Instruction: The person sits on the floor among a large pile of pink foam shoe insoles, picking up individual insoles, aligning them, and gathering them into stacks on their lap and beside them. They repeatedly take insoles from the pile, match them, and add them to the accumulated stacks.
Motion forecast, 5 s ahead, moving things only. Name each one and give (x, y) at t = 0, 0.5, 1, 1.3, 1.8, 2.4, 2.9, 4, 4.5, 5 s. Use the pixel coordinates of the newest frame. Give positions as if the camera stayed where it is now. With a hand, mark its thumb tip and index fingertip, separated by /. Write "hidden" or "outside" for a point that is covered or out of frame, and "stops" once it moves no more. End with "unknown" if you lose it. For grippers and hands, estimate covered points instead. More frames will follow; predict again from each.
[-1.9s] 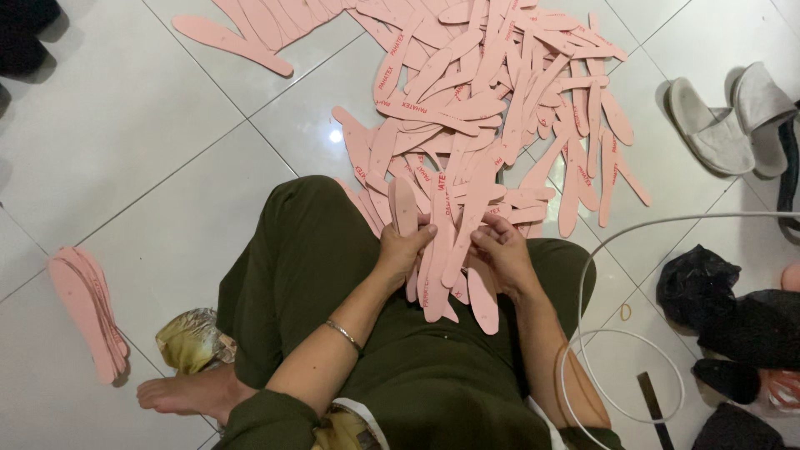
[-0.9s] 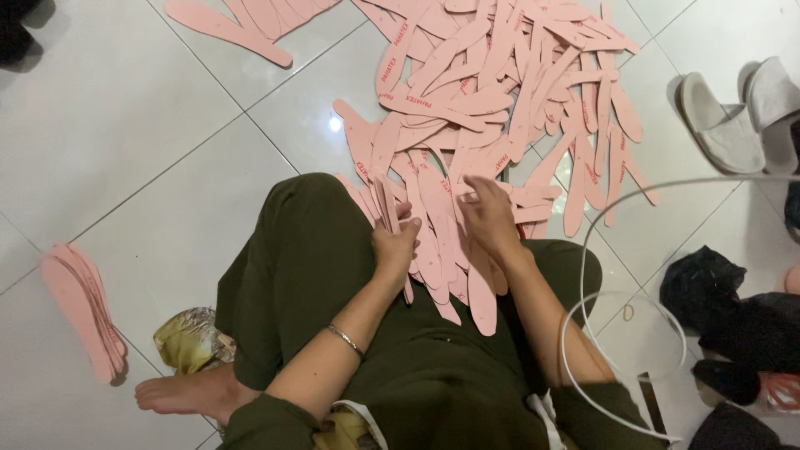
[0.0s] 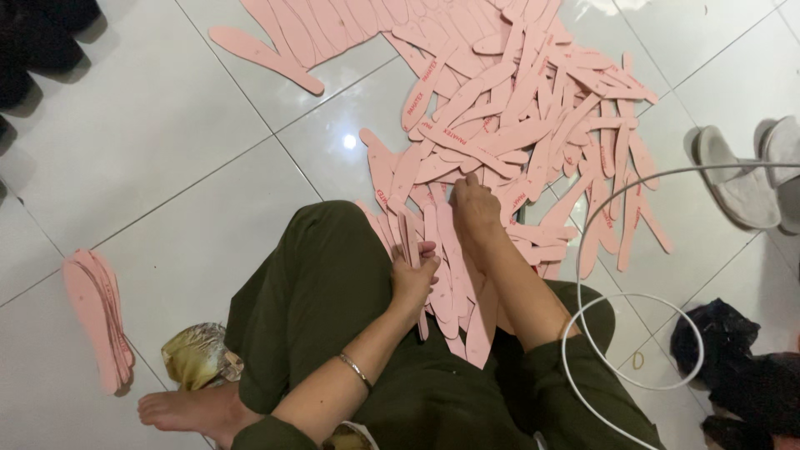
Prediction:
small stack of pink insoles: (412, 269) (414, 276) (422, 264) (429, 262) (439, 275) (443, 280) (441, 278) (441, 279) (441, 281) (424, 272)
pink foam insole: hidden hidden (505, 216) (541, 240) (459, 277) (446, 280) (441, 284) (441, 286) (441, 286) (466, 279)
left hand: (436, 257)/(428, 247) (438, 264)/(433, 255) (441, 252)/(440, 247) (425, 232)/(449, 235) (427, 237)/(467, 253) (434, 239)/(474, 259) (435, 238)/(465, 263) (435, 241)/(463, 271) (432, 240)/(463, 271) (413, 230)/(446, 252)
right hand: (456, 200)/(460, 190) (442, 198)/(434, 165) (519, 179)/(519, 152) (577, 204)/(539, 187) (469, 272)/(468, 255) (461, 271)/(470, 251) (459, 271)/(468, 252) (458, 271)/(467, 254) (459, 271)/(469, 253) (490, 261)/(498, 245)

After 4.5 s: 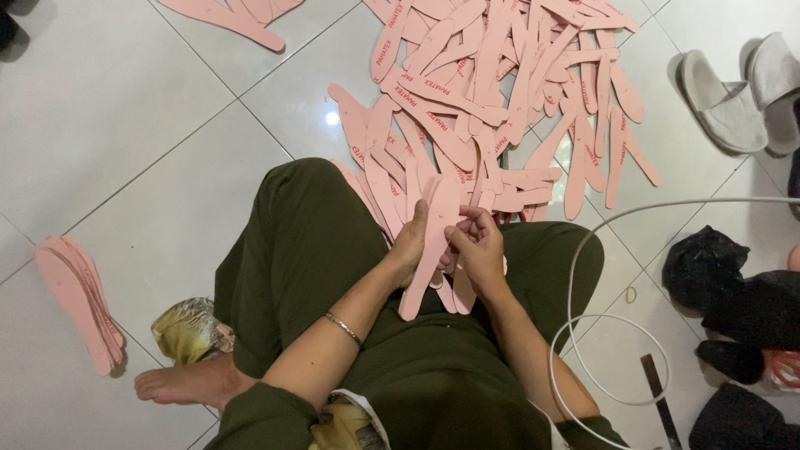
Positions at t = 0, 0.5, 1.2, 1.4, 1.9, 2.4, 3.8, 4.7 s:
small stack of pink insoles: (432, 241) (414, 234) (316, 172) (319, 173) (322, 173) (322, 174) (317, 166) (317, 169)
pink foam insole: (432, 246) (457, 238) hidden hidden hidden hidden hidden hidden
bunch of pink insoles: (431, 185) (431, 185) (425, 192) (434, 149) (480, 128) (480, 128) hidden hidden
bunch of pink insoles: hidden hidden hidden hidden (411, 212) (411, 213) (439, 163) (464, 156)
left hand: (419, 200)/(453, 230) (398, 192)/(435, 212) (265, 152)/(323, 146) (268, 151)/(326, 146) (271, 149)/(329, 146) (272, 150)/(329, 146) (264, 145)/(319, 136) (264, 148)/(319, 140)
right hand: (449, 229)/(457, 211) (480, 217)/(486, 201) (417, 238)/(408, 198) (455, 201)/(446, 168) (444, 198)/(441, 171) (425, 221)/(418, 201) (449, 199)/(454, 177) (464, 201)/(475, 182)

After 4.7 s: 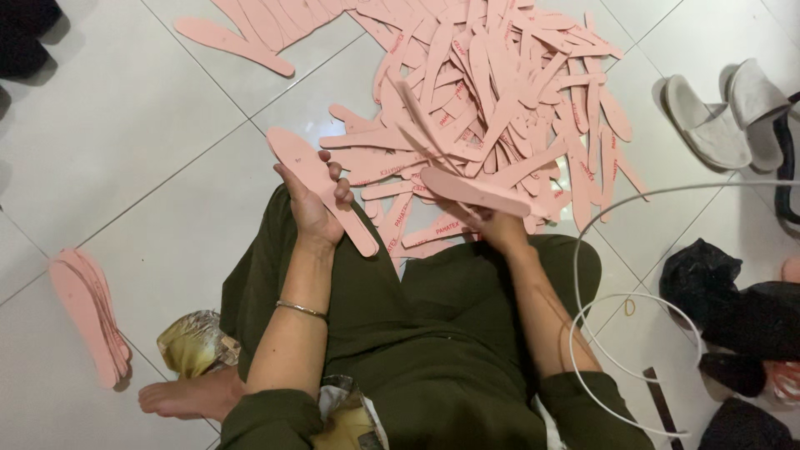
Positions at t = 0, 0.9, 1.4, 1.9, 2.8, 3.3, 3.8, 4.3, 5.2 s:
small stack of pink insoles: (321, 186) (321, 187) (320, 191) (319, 193) (315, 195) (76, 371) hidden hidden (131, 306)
bunch of pink insoles: (462, 175) (446, 178) (422, 152) (422, 152) hidden hidden hidden hidden hidden
pink foam insole: hidden hidden (461, 169) (470, 161) (463, 160) (440, 173) stops
left hand: (272, 166)/(324, 159) (271, 166)/(325, 160) (270, 169)/(324, 163) (269, 171)/(323, 165) (264, 174)/(321, 169) (16, 333)/(86, 318) (60, 333)/(79, 343) (85, 339)/(71, 345) (151, 290)/(145, 284)
right hand: (463, 218)/(474, 200) (455, 235)/(456, 213) (453, 203)/(461, 206) (479, 193)/(504, 170) (498, 188)/(501, 177) (513, 170)/(547, 155) (470, 201)/(482, 167) (459, 204)/(468, 171) (496, 149)/(502, 138)

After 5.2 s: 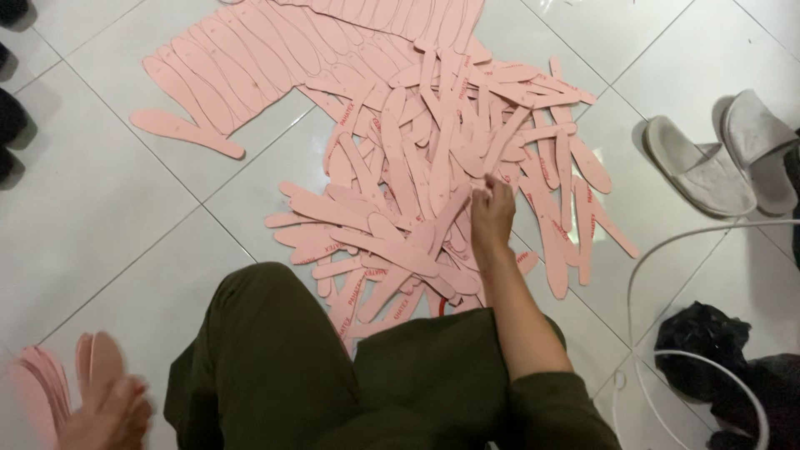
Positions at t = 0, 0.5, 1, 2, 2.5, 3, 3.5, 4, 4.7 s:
small stack of pink insoles: (102, 387) (220, 392) (310, 353) (406, 318) (410, 306) (407, 293) stops
pink foam insole: hidden (474, 144) (499, 204) (424, 317) (412, 306) (409, 293) hidden hidden hidden
left hand: (120, 372)/(121, 360) (166, 372)/(251, 371) (291, 310)/(340, 317) (392, 268)/(442, 280) (389, 262)/(434, 273) (380, 260)/(422, 252) (377, 260)/(423, 256) (376, 261)/(417, 246) (390, 268)/(421, 254)
right hand: (480, 193)/(486, 180) (475, 179)/(493, 173) (543, 190)/(549, 163) (431, 259)/(433, 245) (427, 273)/(436, 250) (407, 319)/(439, 298) (415, 315)/(416, 311) (419, 315)/(417, 312) (416, 322)/(423, 314)

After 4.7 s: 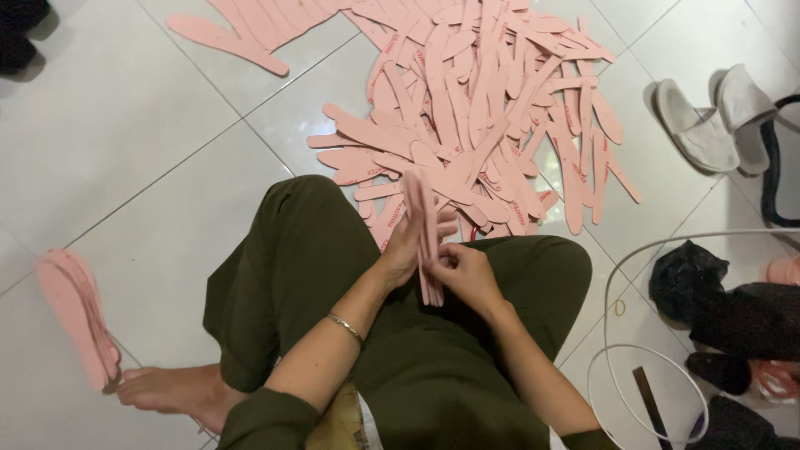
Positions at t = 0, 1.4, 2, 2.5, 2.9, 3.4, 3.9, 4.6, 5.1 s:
small stack of pink insoles: (425, 238) (401, 279) (407, 287) (410, 276) (395, 257) (387, 267) (386, 293) (388, 294) (390, 268)
large bunch of pink insoles: (469, 106) (460, 104) (433, 117) (559, 23) (531, 73) (417, 183) stops
bunch of pink insoles: hidden hidden hidden hidden hidden (501, 64) (501, 68) (500, 72) (504, 141)
left hand: (413, 208)/(436, 202) (414, 255)/(410, 253) (419, 260)/(415, 258) (424, 244)/(413, 236) (398, 227)/(387, 220) (393, 240)/(382, 231) (396, 275)/(386, 266) (396, 276)/(391, 268) (400, 248)/(392, 241)
right hand: (430, 265)/(434, 259) (448, 125)/(491, 123) (433, 142)/(444, 124) (553, 53)/(581, 22) (543, 106)/(557, 54) (428, 176)/(438, 154) (487, 146)/(478, 70) (479, 102)/(469, 70) (479, 177)/(463, 157)

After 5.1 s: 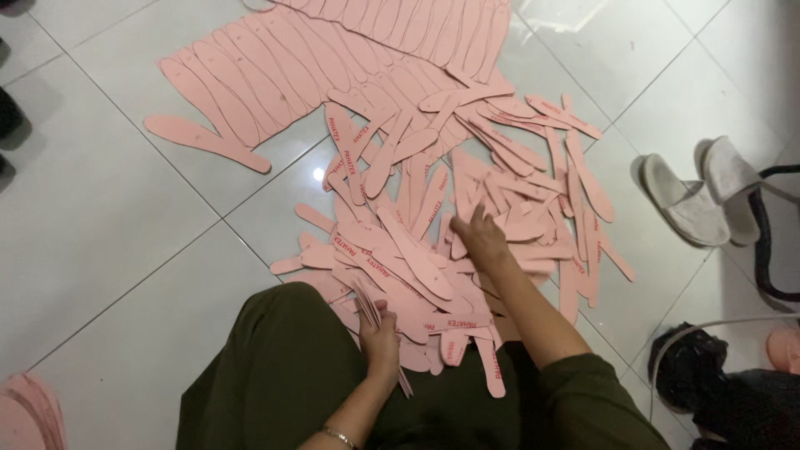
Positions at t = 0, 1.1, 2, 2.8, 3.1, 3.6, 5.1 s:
small stack of pink insoles: (381, 335) (378, 320) (379, 350) (384, 313) (377, 308) (381, 310) (402, 305)
bunch of pink insoles: (494, 212) (433, 261) (426, 273) (426, 273) (426, 273) hidden hidden
handful of pink insoles: hidden (527, 205) (512, 204) (541, 181) (622, 181) (439, 259) (467, 278)
left hand: (391, 313)/(384, 304) (378, 290)/(375, 284) (385, 320)/(384, 314) (389, 285)/(382, 278) (381, 277)/(379, 268) (394, 284)/(392, 271) (427, 303)/(419, 288)
right hand: (470, 236)/(453, 218) (452, 245)/(442, 204) (487, 235)/(506, 185) (531, 218)/(562, 200) (590, 190)/(610, 172) (431, 292)/(461, 257) (453, 282)/(482, 248)

